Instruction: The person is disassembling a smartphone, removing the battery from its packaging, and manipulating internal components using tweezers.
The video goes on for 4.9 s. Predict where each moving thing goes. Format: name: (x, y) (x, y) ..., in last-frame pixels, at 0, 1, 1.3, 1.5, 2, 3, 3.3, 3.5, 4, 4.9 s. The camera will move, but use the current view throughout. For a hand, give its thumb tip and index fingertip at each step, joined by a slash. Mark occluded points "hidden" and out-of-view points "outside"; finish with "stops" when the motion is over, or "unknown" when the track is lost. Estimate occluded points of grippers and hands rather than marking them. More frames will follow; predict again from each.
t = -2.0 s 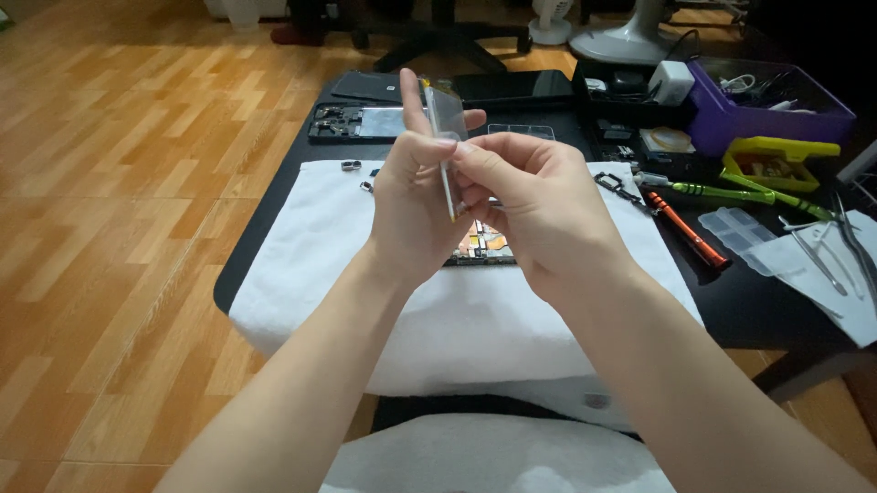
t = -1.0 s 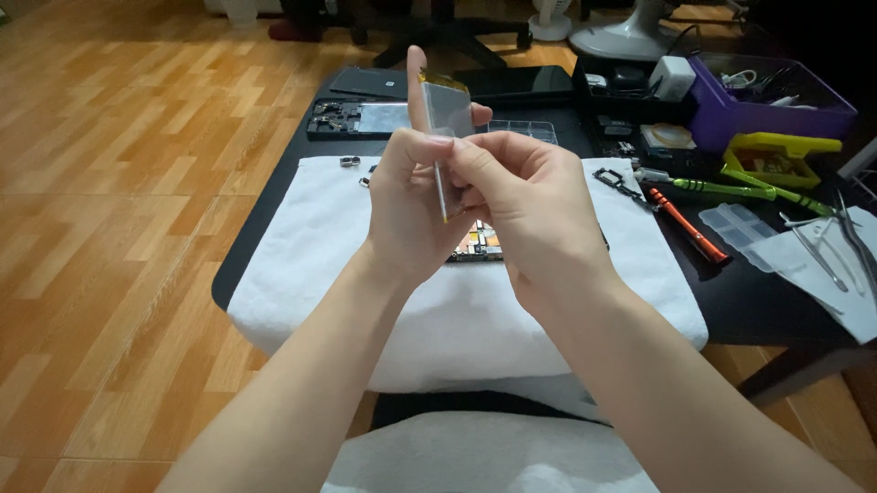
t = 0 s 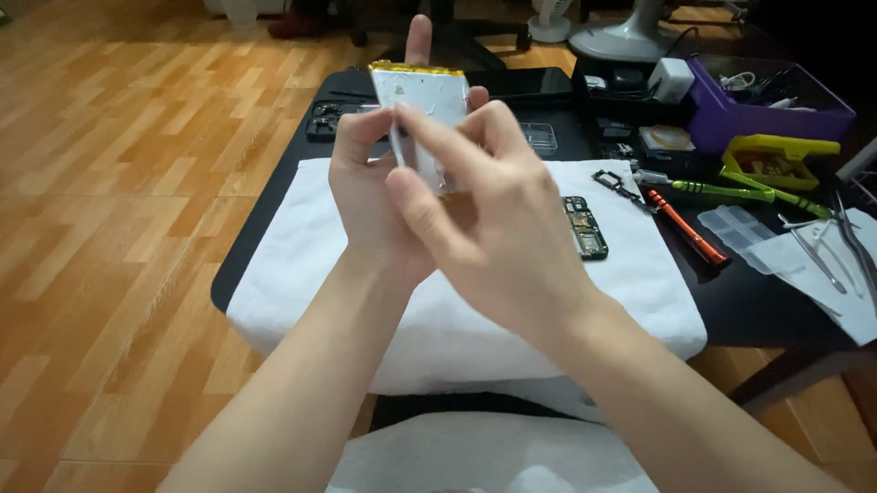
silver phone battery with yellow edges: (428, 126) (451, 143) (467, 137) (443, 123) (427, 118) (415, 132) stops
left hand: (392, 112)/(423, 23) (448, 116)/(444, 103) (447, 143)/(406, 128) (424, 186)/(434, 156) (433, 225)/(439, 204) (478, 256)/(437, 189) (478, 267)/(437, 188) (481, 264)/(466, 205) (491, 253)/(482, 223) (497, 271)/(494, 237)
right hand: (397, 180)/(399, 108) (457, 165)/(456, 170) (489, 135)/(501, 140) (466, 120)/(481, 130) (447, 121)/(460, 128) (510, 194)/(501, 174) (550, 203)/(520, 196) (579, 196)/(542, 190) (632, 181)/(603, 165) (629, 156)/(593, 170)

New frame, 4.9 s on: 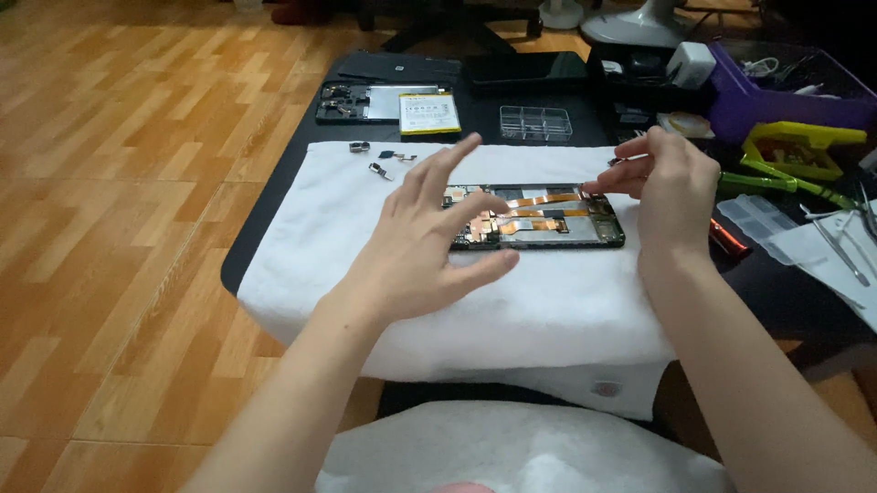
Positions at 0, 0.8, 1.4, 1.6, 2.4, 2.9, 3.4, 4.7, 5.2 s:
long curved metal tweezers: (869, 222) (869, 222) (869, 222) (869, 222) (869, 222) (869, 222) outside hidden (647, 202)
left hand: (514, 256)/(510, 221) (492, 225)/(489, 220) (482, 210)/(490, 203) (485, 206)/(490, 202) (485, 202)/(485, 192) (493, 208)/(485, 204) (492, 210)/(486, 208) (492, 201)/(490, 178) (521, 238)/(497, 168)
right hand: (652, 139)/(612, 154) (567, 172)/(561, 174) (558, 189)/(558, 180) (558, 189)/(562, 181) (562, 184)/(561, 177) (862, 207)/outside (861, 227)/outside outside (597, 160)/(586, 149)

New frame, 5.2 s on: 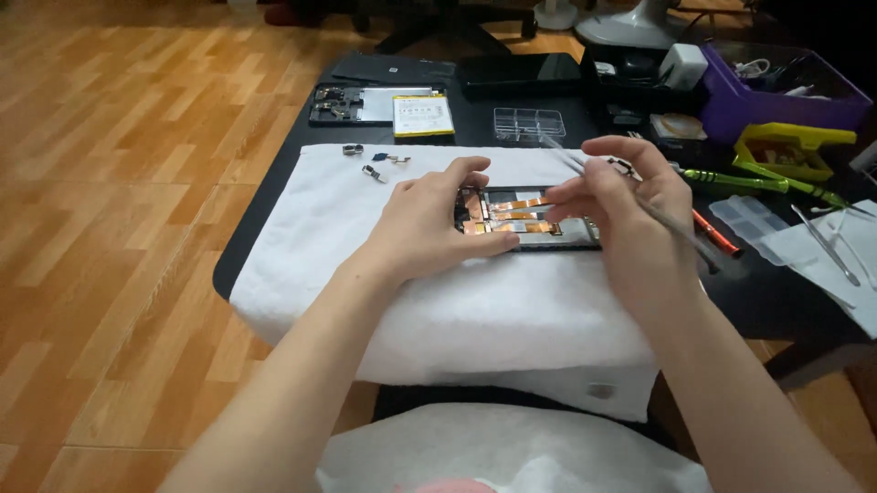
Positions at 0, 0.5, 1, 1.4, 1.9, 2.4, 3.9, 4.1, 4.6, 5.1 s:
long curved metal tweezers: (639, 203) (669, 171) (633, 239) (633, 231) (635, 229) (631, 231) (632, 229) (622, 242) (587, 282) (623, 237)
left hand: (514, 239)/(490, 169) (513, 241)/(491, 165) (519, 244)/(490, 175) (504, 226)/(492, 178) (466, 210)/(485, 161) stops
right hand: (589, 161)/(578, 150) (577, 179)/(573, 178) (536, 212)/(539, 203) (534, 210)/(536, 218) (534, 216)/(536, 226) (532, 218)/(532, 228) (535, 216)/(523, 225) (530, 219)/(522, 225) (518, 225)/(509, 222) (535, 212)/(518, 218)

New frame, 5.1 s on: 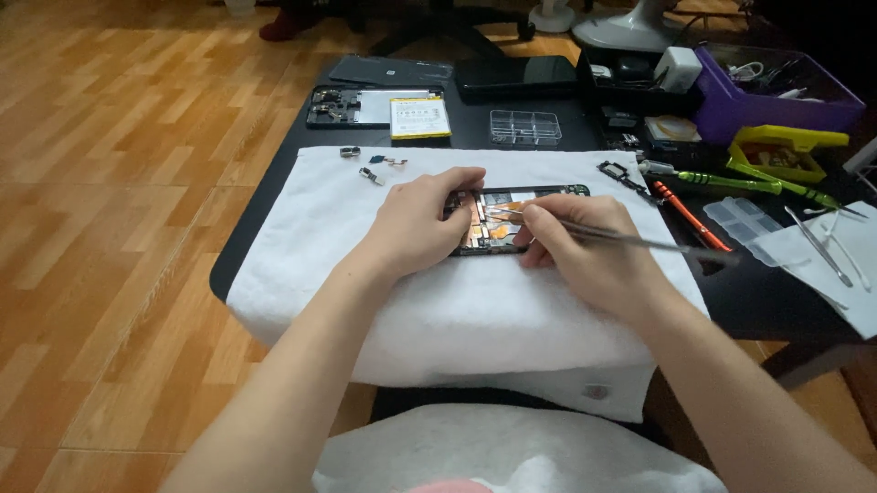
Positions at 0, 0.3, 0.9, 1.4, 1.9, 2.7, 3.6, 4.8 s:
long curved metal tweezers: (614, 237) (619, 221) (530, 283) (500, 310) (498, 320) (626, 181) (574, 282) (610, 255)
right hand: (528, 213)/(513, 219) (527, 208)/(511, 224) (495, 219)/(496, 229) (486, 228)/(489, 235) (481, 237)/(486, 240) (520, 195)/(509, 216) (514, 220)/(504, 226) (533, 200)/(510, 211)

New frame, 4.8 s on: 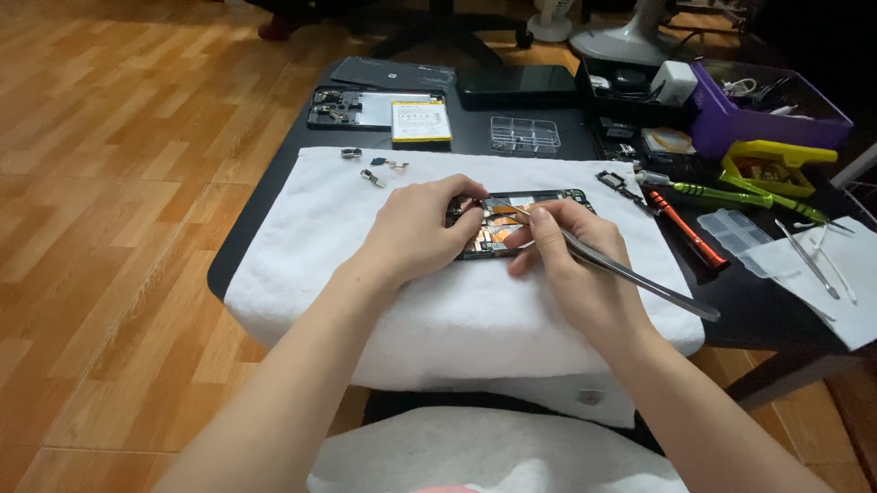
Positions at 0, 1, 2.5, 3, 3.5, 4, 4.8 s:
long curved metal tweezers: (608, 264) (616, 266) (707, 238) (724, 228) (720, 230) (719, 230) (726, 227)
left hand: (474, 214)/(482, 194) (472, 203)/(481, 202) (574, 256)/(532, 199) stops
right hand: (534, 208)/(511, 218) (537, 213)/(516, 224) (612, 204)/(625, 186) (613, 206)/(615, 204) (610, 205)/(619, 205) (608, 204)/(624, 207) (621, 199)/(635, 202)

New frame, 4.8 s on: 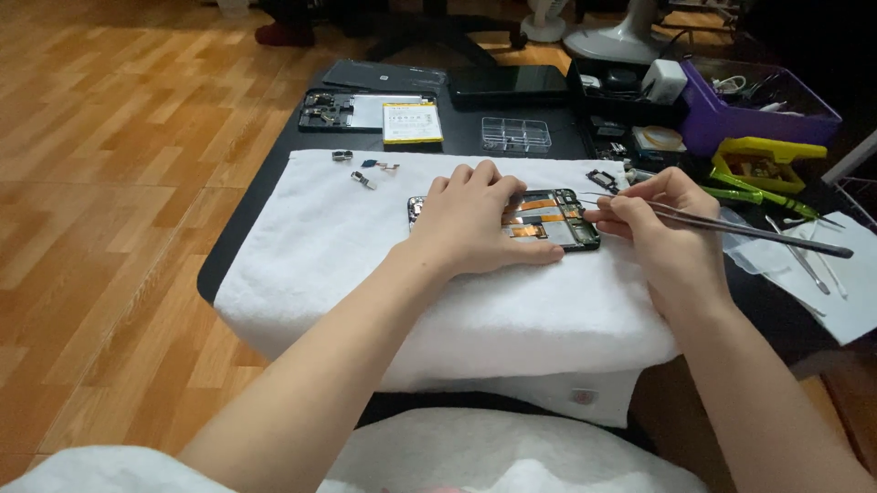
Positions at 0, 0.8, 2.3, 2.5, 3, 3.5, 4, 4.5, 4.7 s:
long curved metal tweezers: (715, 223) (717, 225) (718, 206) (720, 199) (717, 192) (712, 202) (712, 194) (714, 191) (707, 184)
left hand: (562, 255)/(525, 196) (599, 282)/(584, 210) (572, 252)/(581, 211) (570, 250)/(579, 212) (565, 249)/(579, 213) (564, 248)/(572, 216) stops
right hand: (611, 197)/(625, 199) (606, 202)/(610, 207) (613, 192)/(619, 196) (613, 193)/(620, 192) (615, 186)/(627, 186) (606, 191)/(618, 186) (608, 186)/(617, 183) (609, 174)/(616, 183) (613, 171)/(617, 189)

